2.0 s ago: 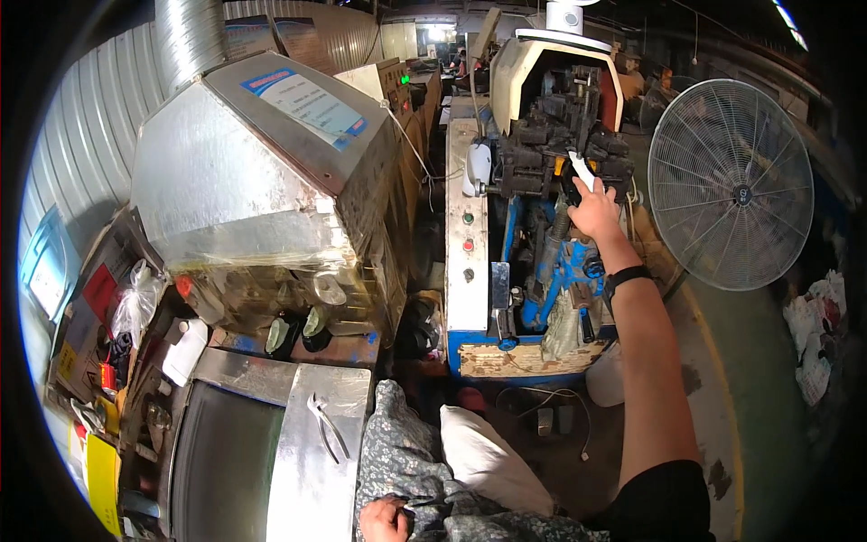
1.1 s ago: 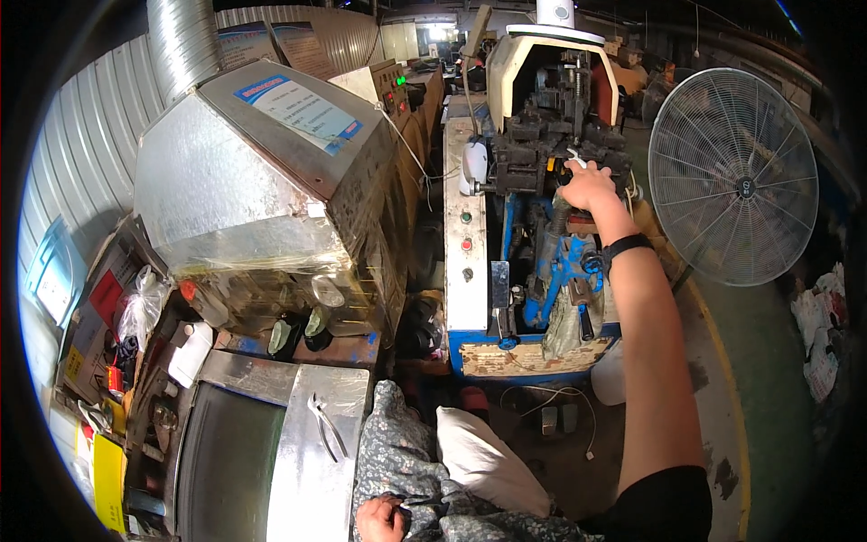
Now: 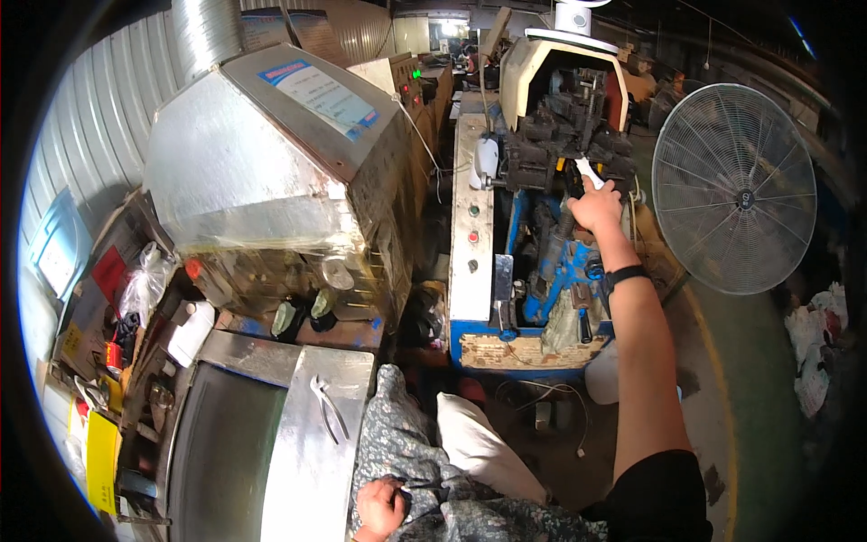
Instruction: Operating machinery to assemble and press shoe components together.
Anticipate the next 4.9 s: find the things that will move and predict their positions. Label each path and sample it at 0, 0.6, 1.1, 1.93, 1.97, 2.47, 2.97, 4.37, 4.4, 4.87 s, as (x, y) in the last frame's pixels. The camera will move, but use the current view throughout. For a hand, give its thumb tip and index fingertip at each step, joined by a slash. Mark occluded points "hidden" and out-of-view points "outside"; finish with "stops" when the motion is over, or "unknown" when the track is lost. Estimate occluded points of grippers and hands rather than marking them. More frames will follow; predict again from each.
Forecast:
black patent shoe with white insole: (583, 179) (596, 213) (471, 331) (362, 330) (364, 329) (350, 319) stops
black patent shoe with white insole: hidden hidden outside outside outside outside outside (393, 485) (396, 485) (394, 469)
left hand: (396, 495)/(397, 487) (399, 491)/(401, 482) (411, 419)/(420, 397) (336, 533)/(334, 528) (339, 534)/(335, 528) outside unknown
right hand: (574, 201)/(590, 178) (593, 239)/(612, 200) (493, 409)/(523, 336) (366, 352)/(374, 329) (366, 351)/(371, 328) (378, 480)/(373, 477) (376, 487)/(371, 484) (390, 456)/(380, 438) (393, 455)/(381, 437) (424, 454)/(439, 462)

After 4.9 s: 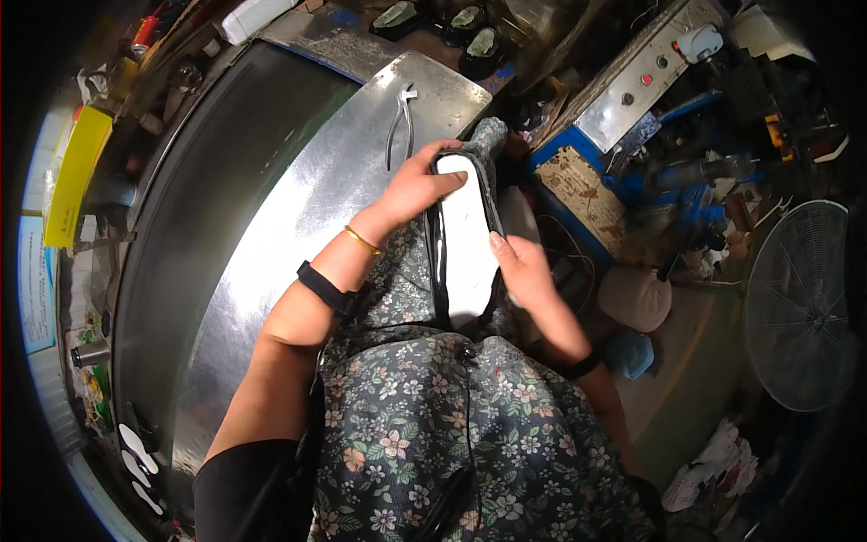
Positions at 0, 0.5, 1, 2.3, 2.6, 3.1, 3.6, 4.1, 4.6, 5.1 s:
black patent shoe with white insole: (465, 241) (456, 235) (458, 238) (435, 244) (426, 239) (526, 179) (793, 187) (791, 175) (807, 192) (785, 167)
left hand: (463, 181)/(462, 157) (469, 194)/(460, 171) (451, 225)/(416, 186) (448, 154)/(442, 169) (430, 155)/(441, 171) (393, 204)/(399, 191) (430, 268)/(431, 242) (429, 266)/(430, 242) (430, 259)/(434, 236) (329, 236)/(346, 259)
right hand: (492, 239)/(496, 258) (470, 223)/(474, 225) (465, 224)/(482, 191) (470, 154)/(470, 164) (461, 153)/(457, 157) (535, 250)/(535, 196) (761, 200)/(781, 186) (755, 200)/(770, 176) (740, 183)/(759, 172) (760, 165)/(771, 154)

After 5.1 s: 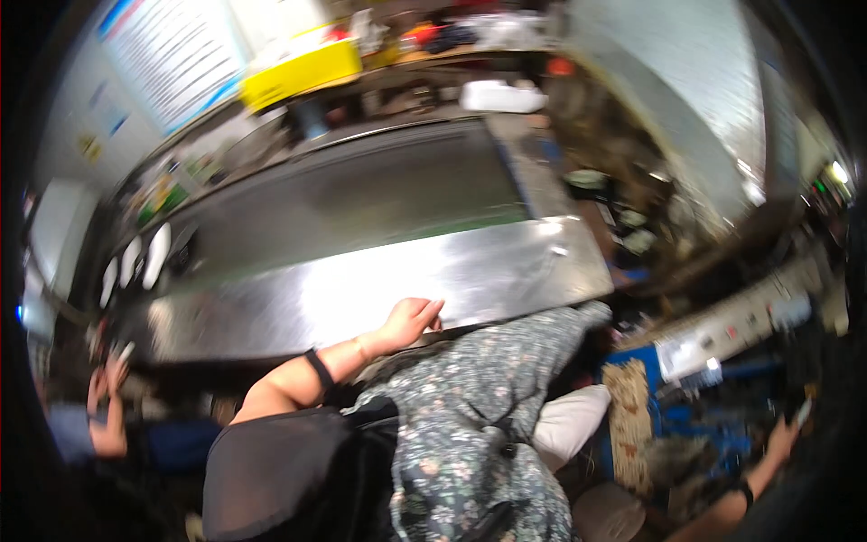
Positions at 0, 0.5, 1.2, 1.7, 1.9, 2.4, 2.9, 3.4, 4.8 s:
black patent shoe with white insole: hidden hidden (315, 318) (473, 334) (508, 357) (511, 369) (503, 376) (514, 373) (493, 348)
left hand: (439, 301)/(436, 326) (241, 285)/(207, 270) (328, 343)/(327, 317) (444, 379)/(451, 311) (533, 285)/(549, 298) (548, 339)/(559, 315) (543, 343)/(553, 324) (541, 302)/(555, 310) (476, 376)/(489, 346)
right hand: (784, 415)/(798, 406) (757, 387)/(766, 373) (578, 370)/(579, 364) (505, 283)/(524, 259) (524, 334)/(548, 310) (530, 373)/(537, 362) (540, 360)/(521, 372) (531, 373)/(548, 365) (558, 286)/(535, 285)

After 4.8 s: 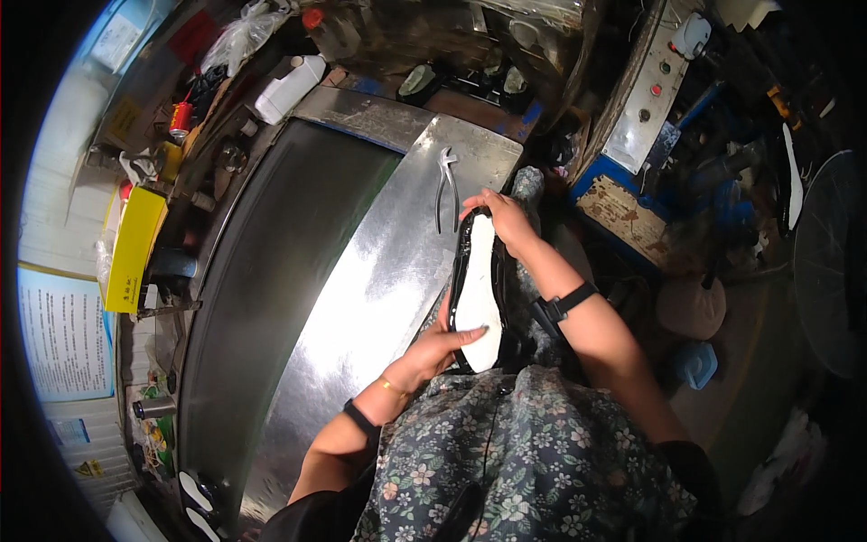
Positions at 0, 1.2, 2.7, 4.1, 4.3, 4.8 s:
black patent shoe with white insole: (788, 176) (496, 239) (453, 91) stops
black patent shoe with white insole: (477, 289) (394, 252) (753, 157) (780, 156) (787, 156) (784, 128)
left hand: (482, 331)/(472, 292) (424, 192)/(470, 185) (498, 319)/(499, 295) (502, 330)/(506, 317) (505, 323)/(509, 310) (501, 322)/(506, 310)
right hand: (484, 189)/(464, 207) (551, 333)/(594, 226) (736, 201)/(752, 172) (757, 175)/(772, 152) (759, 173)/(778, 155) (762, 142)/(777, 126)

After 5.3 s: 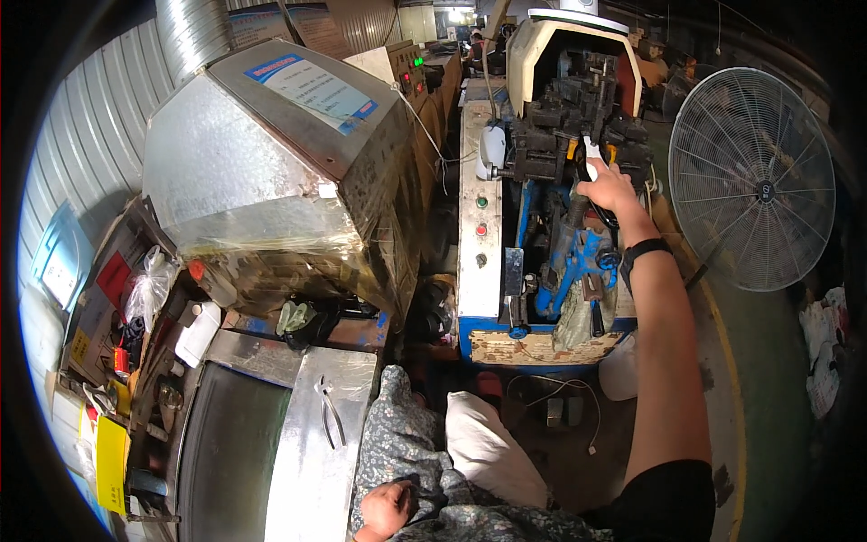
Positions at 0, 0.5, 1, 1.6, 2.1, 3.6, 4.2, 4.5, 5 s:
black patent shoe with white insole: (589, 161) (591, 162) (591, 163) (590, 161) (592, 162) (332, 492) (307, 318) (313, 306) (303, 297)
left hand: (409, 495)/(410, 487) (407, 496)/(408, 488) (409, 495)/(408, 487) (409, 495)/(409, 487) (410, 496)/(409, 489) (285, 494)/(276, 489) (284, 480)/(267, 477) (283, 481)/(268, 476) (279, 500)/(257, 483)
right hand: (582, 190)/(593, 158) (583, 190)/(593, 159) (582, 180)/(591, 150) (582, 177)/(604, 148) (583, 181)/(606, 158) (349, 466)/(340, 461) (296, 328)/(307, 294) (300, 319)/(316, 292) (364, 413)/(360, 410)

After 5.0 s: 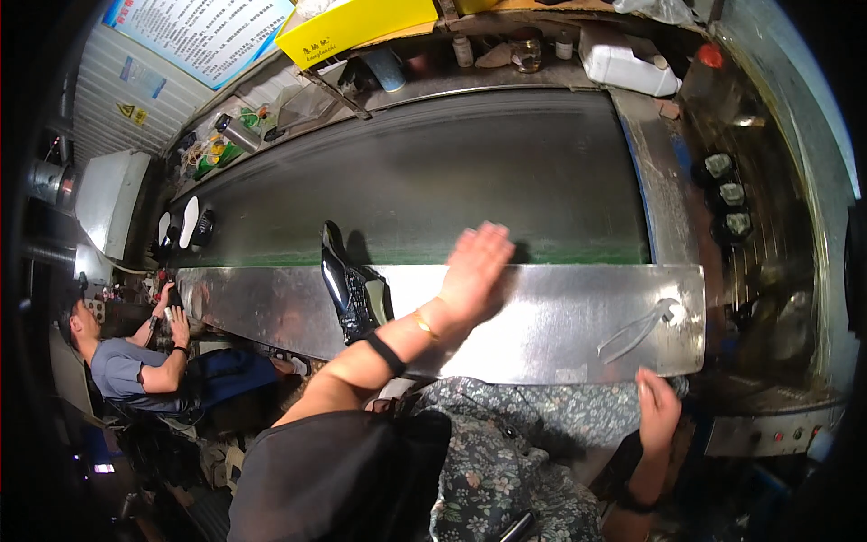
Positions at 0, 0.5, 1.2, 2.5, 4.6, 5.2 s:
black patent shoe with white insole: (352, 291) (439, 319) (587, 469) (566, 440) (572, 432) (655, 515)
left hand: (495, 276)/(508, 245) (443, 337)/(463, 300) (643, 422)/(643, 433) (607, 426)/(623, 400) (584, 395)/(597, 402) (604, 457)/(620, 445)
right hand: (644, 387)/(644, 375) (612, 416)/(615, 402) (610, 458)/(632, 455) (580, 458)/(601, 441) (598, 457)/(592, 438) outside

